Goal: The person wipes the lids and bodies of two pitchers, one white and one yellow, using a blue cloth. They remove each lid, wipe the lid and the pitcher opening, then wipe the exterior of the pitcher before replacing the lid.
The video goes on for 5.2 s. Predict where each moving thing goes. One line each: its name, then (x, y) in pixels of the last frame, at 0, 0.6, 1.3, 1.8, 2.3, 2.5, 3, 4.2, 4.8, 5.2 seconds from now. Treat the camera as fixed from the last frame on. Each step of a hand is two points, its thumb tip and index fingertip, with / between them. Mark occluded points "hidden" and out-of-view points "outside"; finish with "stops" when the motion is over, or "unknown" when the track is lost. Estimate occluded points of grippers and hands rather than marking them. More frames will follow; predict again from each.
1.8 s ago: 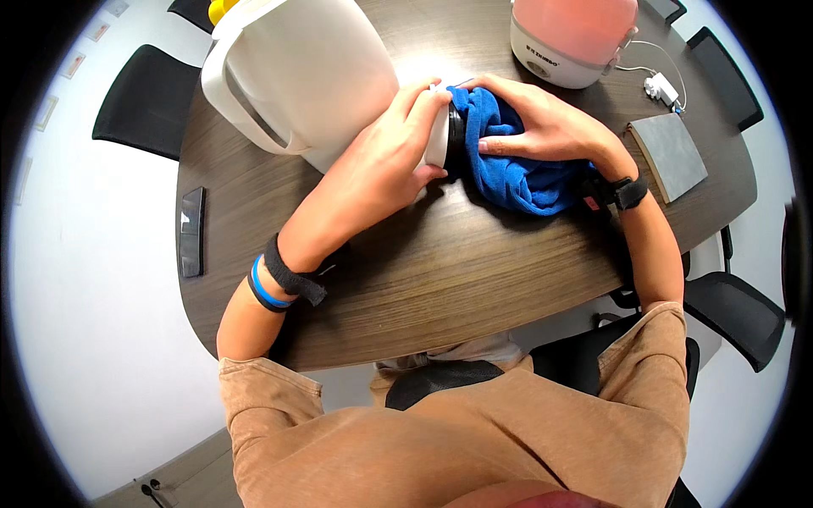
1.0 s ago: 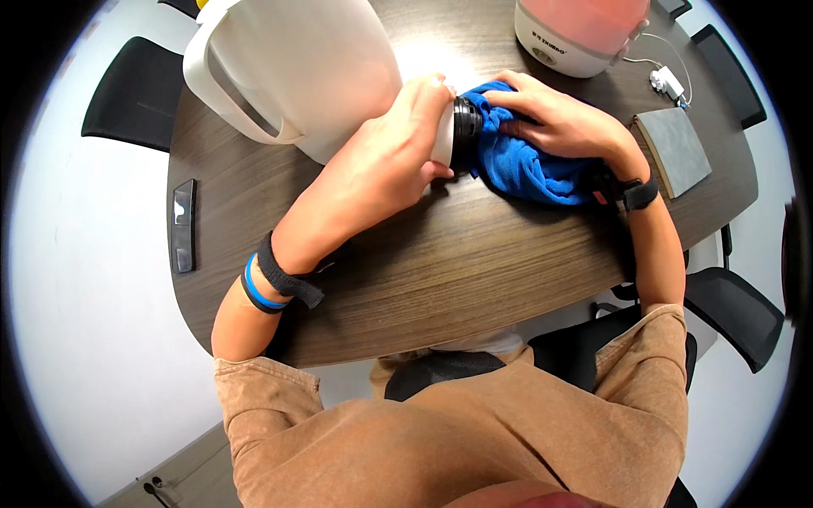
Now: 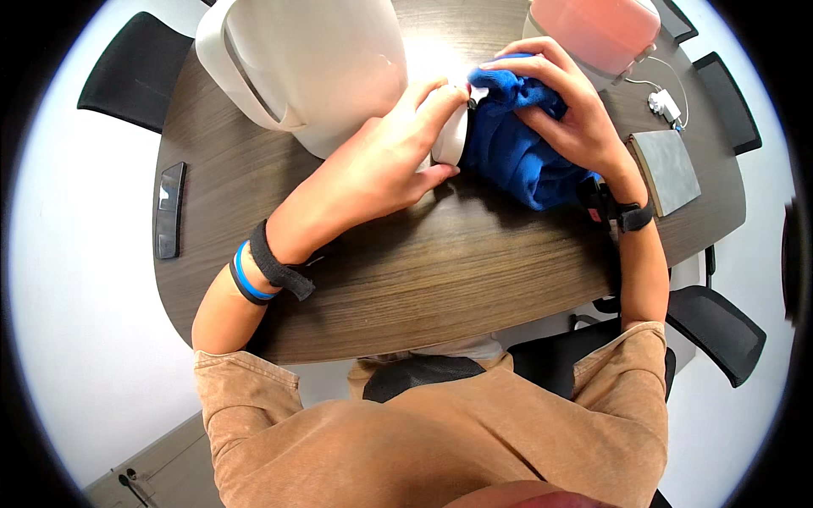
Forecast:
white pitcher lid with black stopper: (453, 132) (468, 143) (470, 111) (470, 133) (470, 118) (473, 116) (461, 95) (457, 105) (457, 63) (465, 70)
blue cloth: (523, 146) (529, 179) (532, 204) (537, 135) (546, 131) (546, 154) (544, 148) (560, 151) (527, 155) (513, 145)
left hand: (449, 167)/(472, 96) (458, 176)/(484, 109) (458, 154)/(481, 65) (456, 171)/(504, 102) (470, 180)/(478, 72) (472, 179)/(469, 62) (467, 159)/(431, 37) (449, 157)/(461, 55) (469, 131)/(430, 0) (463, 132)/(479, 28)
right hand: (519, 104)/(492, 72) (511, 140)/(479, 111) (508, 174)/(486, 154) (523, 85)/(513, 61) (555, 75)/(500, 52) (537, 137)/(489, 64) (510, 100)/(497, 75) (535, 113)/(519, 80) (484, 131)/(485, 93) (491, 138)/(507, 110)

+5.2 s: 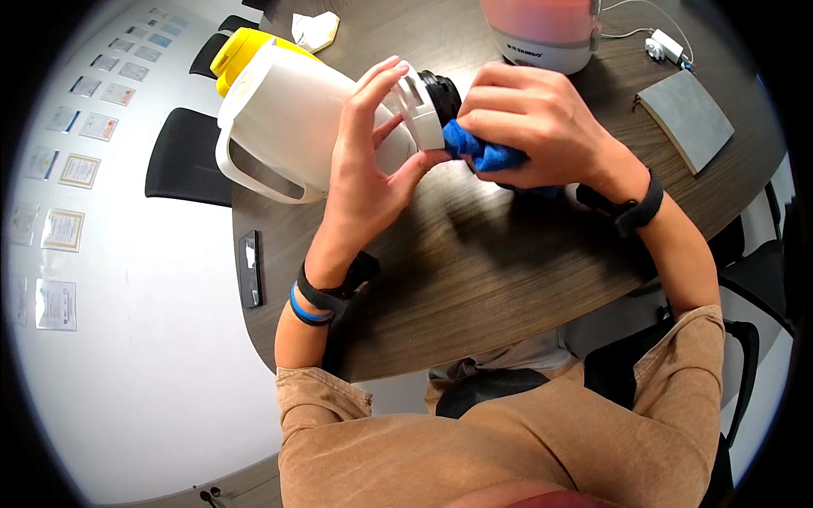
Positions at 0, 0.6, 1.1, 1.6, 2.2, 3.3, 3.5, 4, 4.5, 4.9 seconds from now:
white pitcher lid with black stopper: (423, 108) (450, 121) (424, 107) (441, 133) (448, 135) (423, 111) (456, 124) (413, 102) (422, 109) (423, 112)
blue cloth: (495, 155) (521, 131) (501, 153) (511, 129) (511, 123) (504, 126) (513, 114) (511, 125) (512, 129) (518, 124)
left hand: (450, 159)/(411, 70) (473, 190)/(422, 82) (456, 155)/(394, 73) (444, 164)/(459, 109) (466, 197)/(417, 90) (449, 158)/(419, 85) (471, 178)/(446, 98) (450, 155)/(382, 75) (454, 162)/(385, 78) (453, 161)/(377, 77)
right hand: (478, 155)/(472, 127) (489, 115)/(470, 92) (484, 150)/(471, 134) (483, 113)/(473, 79) (480, 90)/(452, 67) (484, 108)/(459, 87) (488, 83)/(477, 62) (481, 107)/(464, 84) (474, 99)/(438, 68) (480, 103)/(473, 75)

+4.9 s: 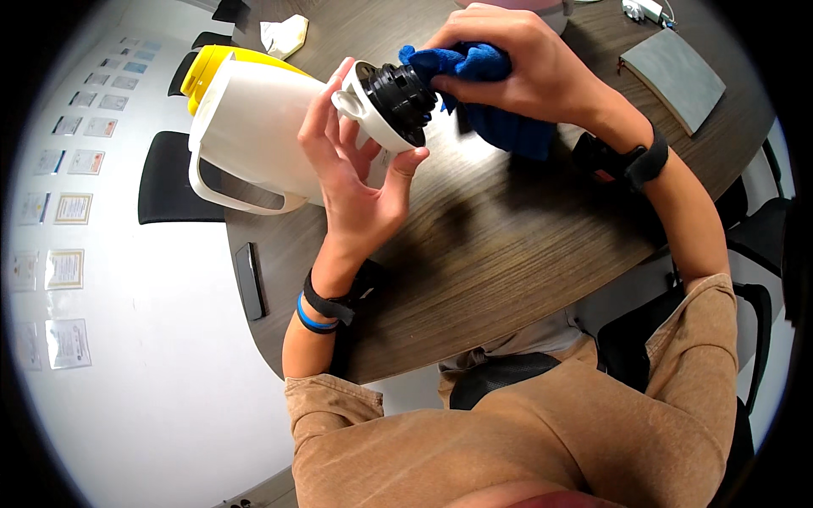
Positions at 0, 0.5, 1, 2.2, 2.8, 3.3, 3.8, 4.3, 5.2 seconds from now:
white pitcher lid with black stopper: (389, 103) (365, 99) (384, 102) (389, 114) (406, 108) (425, 124) (427, 138) (427, 145) (427, 150)
left hand: (430, 149)/(334, 75) (410, 140)/(307, 81) (429, 148)/(332, 75) (424, 149)/(327, 80) (444, 155)/(365, 73) (451, 166)/(397, 88) (449, 170)/(417, 101) (449, 180)/(426, 112) (454, 183)/(423, 110)
right hand: (449, 85)/(437, 56) (456, 89)/(433, 64) (450, 96)/(422, 76) (469, 94)/(424, 87) (479, 98)/(449, 90) (456, 80)/(442, 50) (485, 136)/(434, 104) (478, 116)/(454, 104) (471, 115)/(452, 108)

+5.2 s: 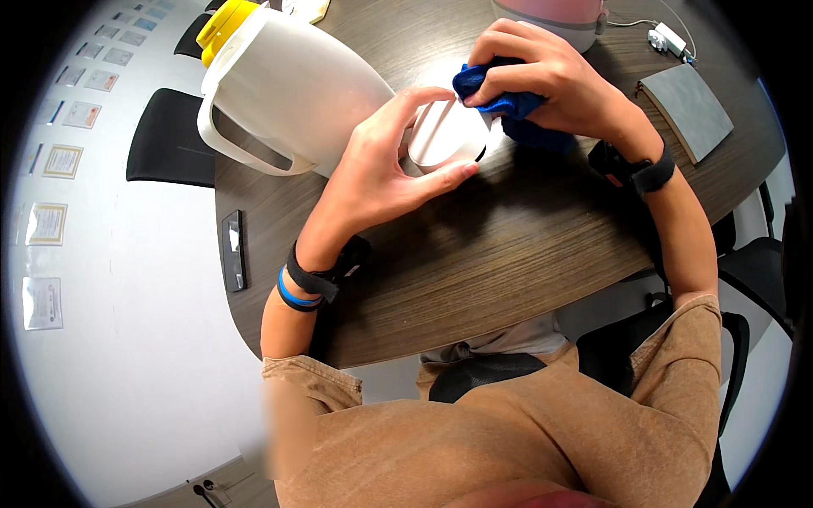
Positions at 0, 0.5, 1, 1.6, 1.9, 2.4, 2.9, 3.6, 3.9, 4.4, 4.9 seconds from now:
white pitcher lid with black stopper: (450, 135) (450, 131) (432, 123) (443, 130) (426, 102) (443, 136) (419, 76) (422, 78) (411, 79) (414, 83) (443, 122)
blue cloth: (516, 107) (528, 102) (495, 115) (492, 107) (505, 101) (491, 110) (518, 114) (509, 126) (507, 127) (500, 132) (515, 112)
left hand: (471, 171)/(451, 95) (465, 176)/(450, 88) (455, 161)/(434, 60) (461, 172)/(430, 47) (449, 145)/(399, 36) (458, 172)/(443, 52) (445, 130)/(365, 19) (454, 136)/(409, 48) (449, 128)/(383, 38) (443, 127)/(416, 49) (450, 158)/(442, 60)
right hand: (496, 109)/(481, 98) (521, 126)/(489, 104) (504, 161)/(452, 90) (494, 110)/(449, 84) (504, 112)/(478, 90) (474, 111)/(453, 77) (489, 94)/(474, 63) (479, 126)/(482, 102) (487, 139)/(483, 113) (485, 148)/(485, 119) (489, 82)/(476, 59)

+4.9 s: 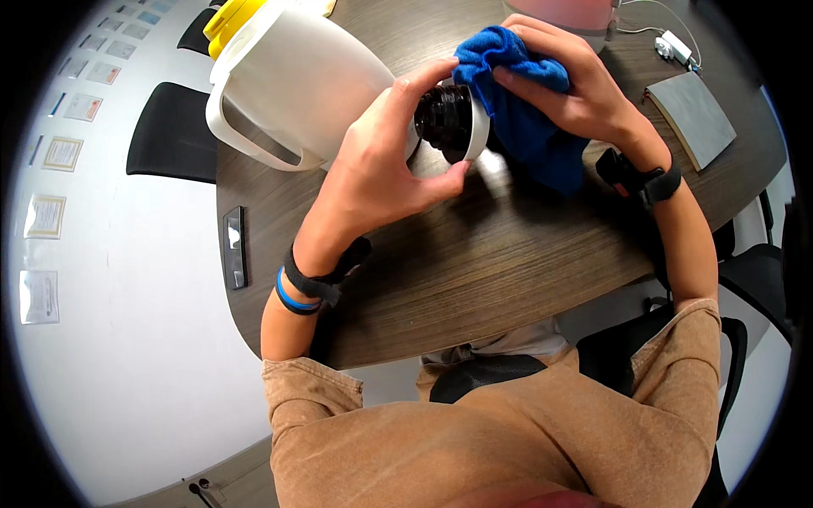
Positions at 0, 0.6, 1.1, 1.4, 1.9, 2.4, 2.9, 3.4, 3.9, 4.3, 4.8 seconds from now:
white pitcher lid with black stopper: (455, 122) (444, 115) (455, 118) (432, 106) (448, 125) (455, 124) (445, 111) (439, 125) (423, 152) (218, 268) (252, 230)
blue cloth: (526, 114) (527, 112) (533, 110) (532, 111) (528, 118) (534, 125) (534, 128) (524, 123) (518, 113) (520, 104) (520, 104)
left hand: (460, 159)/(457, 60) (423, 159)/(451, 74) (436, 163)/(482, 85) (435, 132)/(463, 90) (404, 137)/(452, 104) (428, 135)/(427, 110) (460, 151)/(434, 89) (457, 161)/(440, 81) (461, 177)/(441, 52) (475, 167)/(458, 57) (328, 121)/(222, 109)
right hand: (501, 84)/(489, 60) (504, 95)/(480, 63) (504, 114)/(483, 69) (503, 117)/(487, 79) (508, 139)/(485, 98) (513, 154)/(492, 118) (505, 142)/(486, 112) (495, 112)/(484, 82) (512, 170)/(435, 100) (504, 147)/(459, 84) (490, 118)/(451, 58)

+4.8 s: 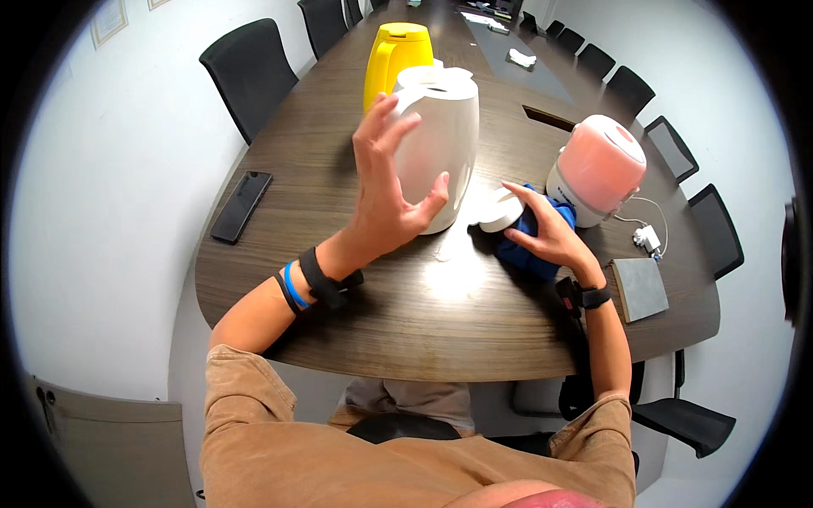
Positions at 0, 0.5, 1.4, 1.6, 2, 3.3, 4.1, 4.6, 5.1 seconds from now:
white pitcher lid with black stopper: (499, 211) (443, 237) stops
blue cloth: (528, 244) (553, 245) (511, 133) (516, 137) (527, 110) (483, 153) (478, 161) (472, 146) (518, 140)
white pitcher: (436, 146) (434, 148) (437, 159) (437, 159) (445, 158) (439, 166) (437, 163) (438, 161) (444, 161)
left hand: (439, 176)/(415, 114) (421, 142)/(401, 103) (418, 142)/(409, 114) (421, 140)/(412, 110) (430, 145)/(417, 107) (429, 150)/(415, 110) (427, 150)/(410, 107) (428, 151)/(413, 108) (428, 152)/(416, 106)
right hand: (508, 236)/(507, 185) (555, 225)/(550, 201) (513, 113)/(483, 76) (519, 113)/(490, 78) (547, 73)/(502, 59) (466, 139)/(468, 76) (441, 117)/(473, 79) (441, 89)/(460, 63) (550, 52)/(536, 71)

